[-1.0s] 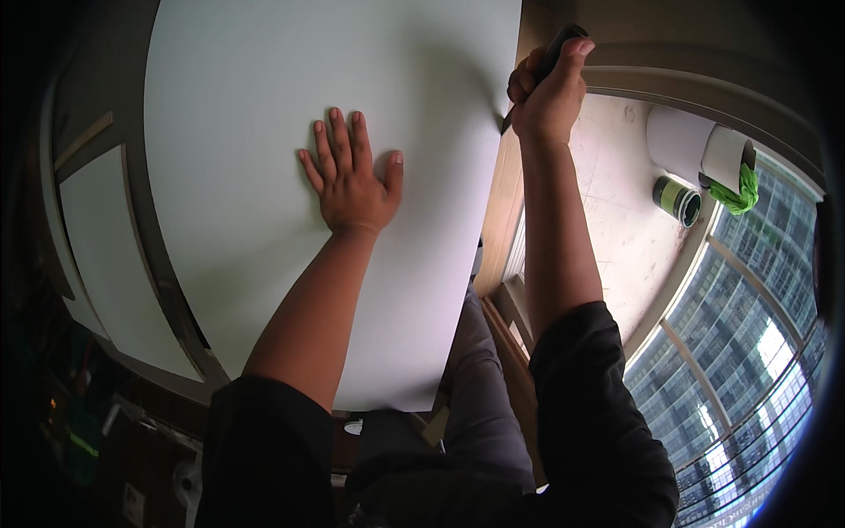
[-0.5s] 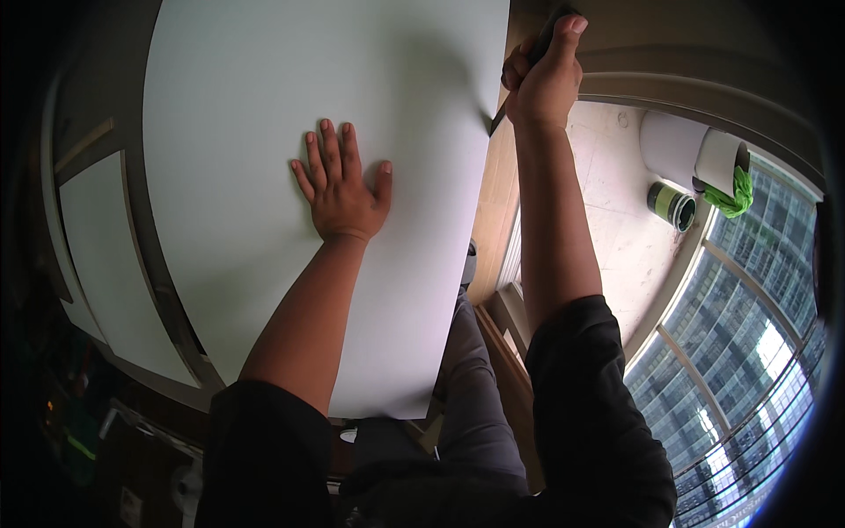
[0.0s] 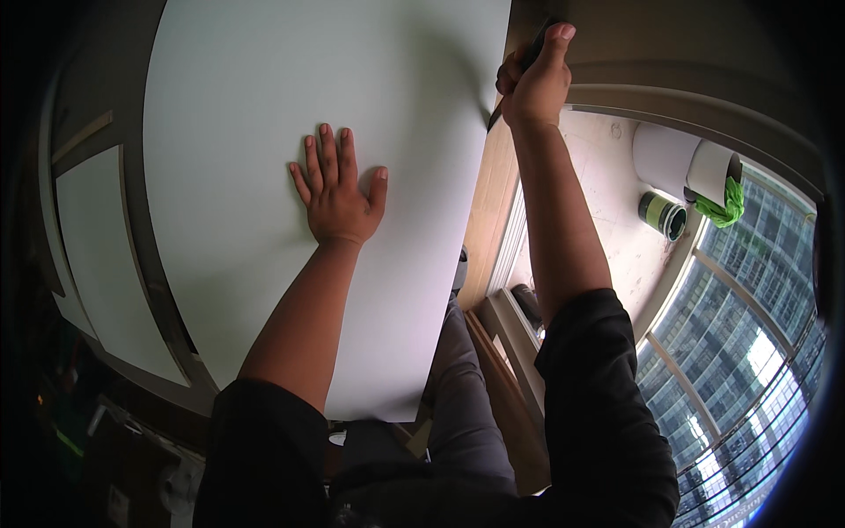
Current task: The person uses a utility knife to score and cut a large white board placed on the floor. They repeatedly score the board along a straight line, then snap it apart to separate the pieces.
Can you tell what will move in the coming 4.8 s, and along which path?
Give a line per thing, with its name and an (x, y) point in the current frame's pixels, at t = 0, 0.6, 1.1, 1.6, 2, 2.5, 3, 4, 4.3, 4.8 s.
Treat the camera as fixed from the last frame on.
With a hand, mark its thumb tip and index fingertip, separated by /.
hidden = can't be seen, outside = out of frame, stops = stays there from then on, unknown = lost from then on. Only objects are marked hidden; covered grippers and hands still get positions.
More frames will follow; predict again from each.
long metal file with black handle: (520, 77) (529, 61) (529, 56) (525, 30) (527, 30) (509, 129) (522, 183) (530, 159) (516, 191) (535, 202)
right hand: (580, 25)/(526, 56) outside/(554, 35) outside/(552, 19) outside/(542, 6) outside/(532, 12) (488, 111)/(488, 112) (505, 155)/(511, 164) (535, 154)/(530, 149) (546, 187)/(519, 190) (525, 229)/(520, 228)

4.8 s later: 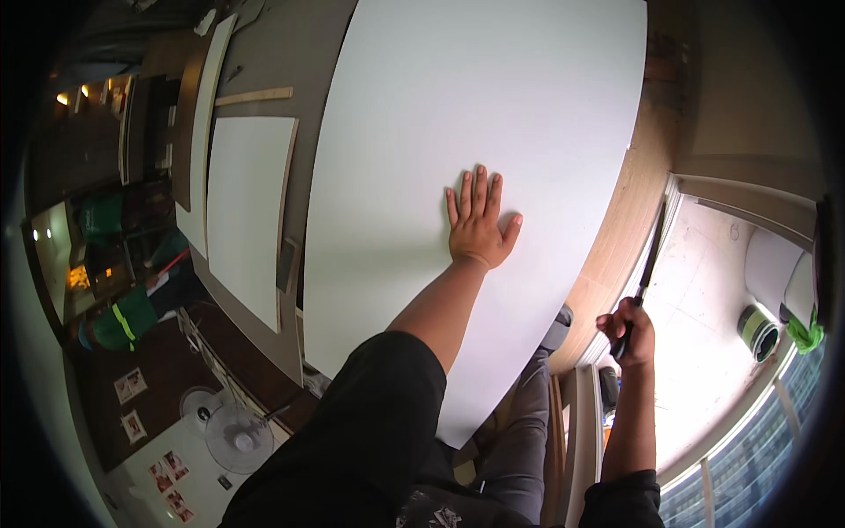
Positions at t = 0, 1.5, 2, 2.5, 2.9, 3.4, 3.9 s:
long metal file with black handle: (642, 286) (647, 219) (642, 218) (619, 250) (603, 281) (586, 339) (584, 390)
right hand: (626, 309)/(622, 306) (640, 203)/(639, 218) (637, 204)/(633, 214) (614, 224)/(611, 229) (600, 255)/(600, 247) (577, 343)/(580, 331) (561, 412)/(562, 415)

